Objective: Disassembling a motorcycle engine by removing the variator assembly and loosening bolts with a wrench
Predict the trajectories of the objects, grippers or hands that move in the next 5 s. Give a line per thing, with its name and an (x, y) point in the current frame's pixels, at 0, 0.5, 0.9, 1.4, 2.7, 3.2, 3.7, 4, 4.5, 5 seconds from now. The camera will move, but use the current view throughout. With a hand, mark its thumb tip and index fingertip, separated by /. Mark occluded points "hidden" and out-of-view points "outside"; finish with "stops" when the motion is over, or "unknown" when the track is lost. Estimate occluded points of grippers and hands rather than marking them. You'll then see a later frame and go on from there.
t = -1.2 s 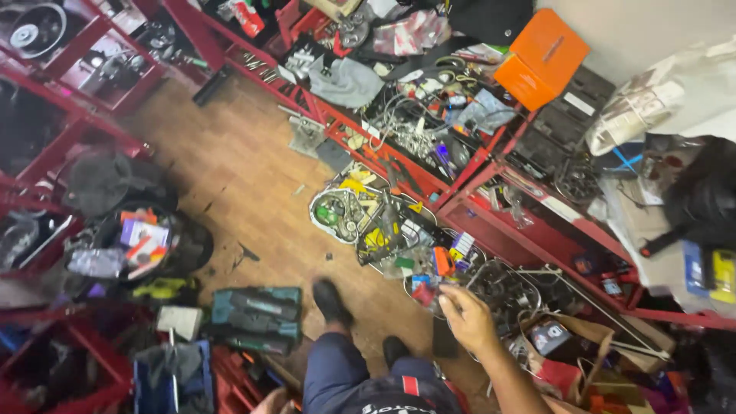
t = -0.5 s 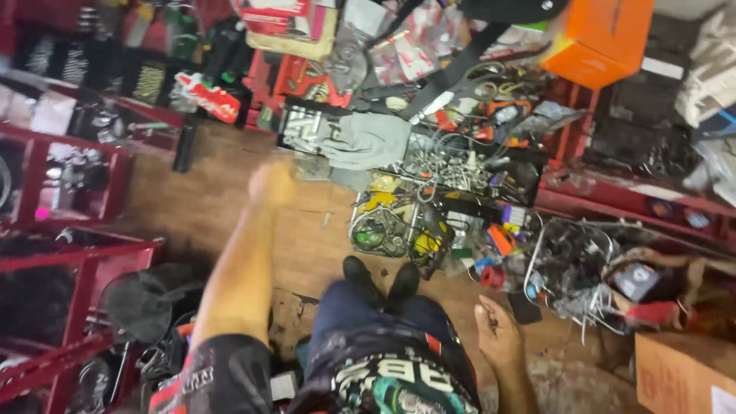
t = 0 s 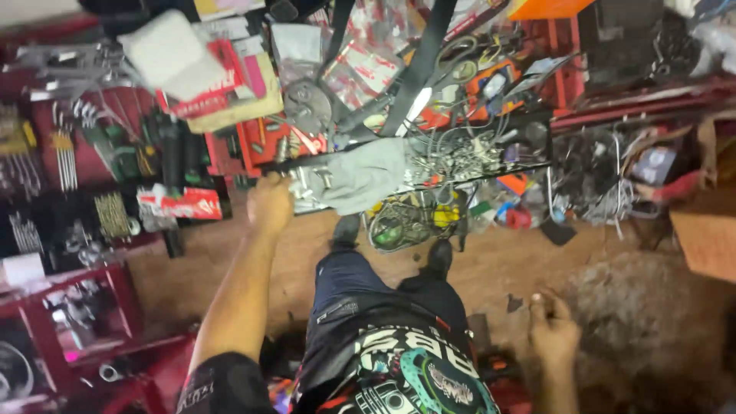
bunch of chrome sockets: (301, 186) (301, 186) (295, 192) (253, 176) (287, 221) (281, 205) (286, 206) (369, 265) (349, 252) (360, 274)
left hand: (290, 195)/(294, 185) (275, 193)/(268, 187) (287, 210)/(303, 205) (266, 191)/(270, 171) (279, 212)/(290, 212) (280, 208)/(294, 201) (290, 216)/(297, 193) (375, 275)/(386, 261) (370, 264)/(379, 257) (371, 289)/(385, 266)
right hand: (538, 298)/(540, 291) (435, 323)/(442, 315) (421, 329)/(428, 319) (408, 308)/(416, 299) outside unknown

